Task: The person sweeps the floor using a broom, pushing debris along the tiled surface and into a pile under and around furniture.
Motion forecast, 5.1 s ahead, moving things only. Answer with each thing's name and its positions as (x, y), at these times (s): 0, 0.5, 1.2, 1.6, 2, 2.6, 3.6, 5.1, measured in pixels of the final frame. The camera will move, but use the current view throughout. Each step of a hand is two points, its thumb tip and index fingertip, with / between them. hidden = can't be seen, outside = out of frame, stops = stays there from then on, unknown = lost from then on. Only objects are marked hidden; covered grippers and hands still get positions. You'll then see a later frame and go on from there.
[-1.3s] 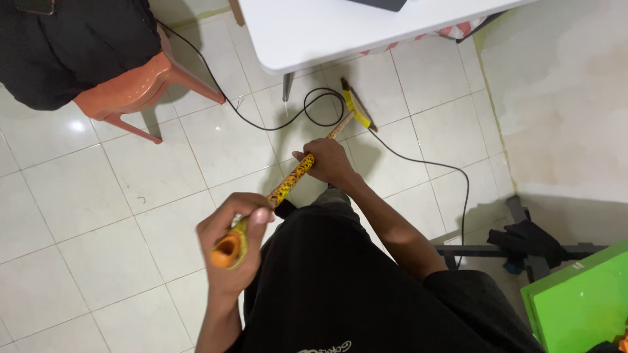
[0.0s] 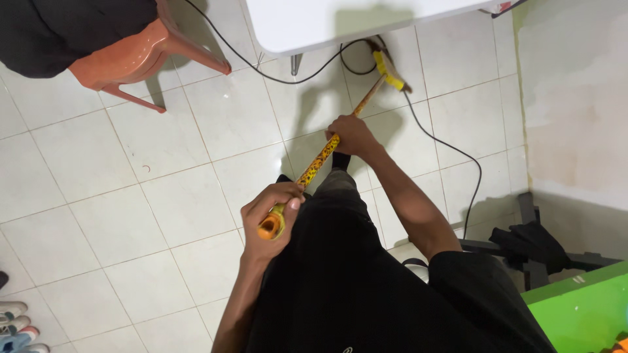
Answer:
broom with yellow leopard-print handle: (328, 150) (346, 130) (310, 162) (271, 189) (256, 191) (303, 129) (271, 194) (284, 154)
left hand: (298, 197)/(295, 202) (323, 162)/(321, 169) (275, 206)/(277, 205) (228, 239)/(229, 248) (179, 279)/(187, 287) (291, 179)/(282, 198) (243, 270)/(240, 284) (268, 216)/(265, 233)
right hand: (331, 144)/(335, 141) (344, 125)/(351, 125) (308, 152)/(317, 155) (276, 173)/(288, 175) (266, 167)/(280, 171) (315, 115)/(315, 114) (285, 167)/(293, 166) (286, 149)/(296, 144)

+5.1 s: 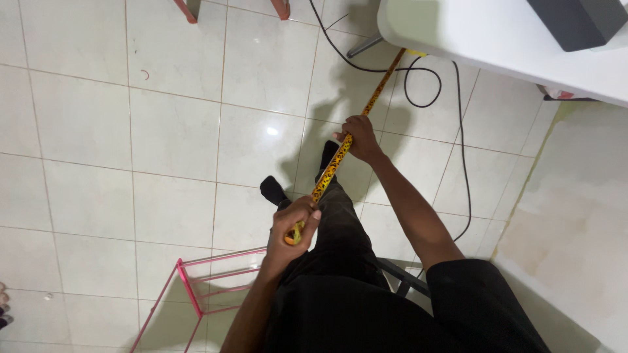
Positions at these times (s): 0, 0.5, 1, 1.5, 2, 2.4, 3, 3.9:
broom with yellow leopard-print handle: (345, 146) (309, 174) (350, 142) (368, 125) (343, 151) (336, 176) (357, 139) (349, 162)
left hand: (318, 211)/(306, 228) (274, 252)/(256, 270) (308, 211)/(294, 227) (354, 173)/(343, 190) (315, 209)/(310, 219) (297, 257)/(278, 276) (339, 210)/(332, 221) (332, 244)/(316, 263)
right hand: (334, 136)/(348, 136) (297, 159)/(315, 161) (348, 121)/(358, 126) (359, 105)/(372, 109) (334, 125)/(348, 134) (335, 150)/(345, 156) (354, 123)/(362, 122) (340, 151)/(352, 149)

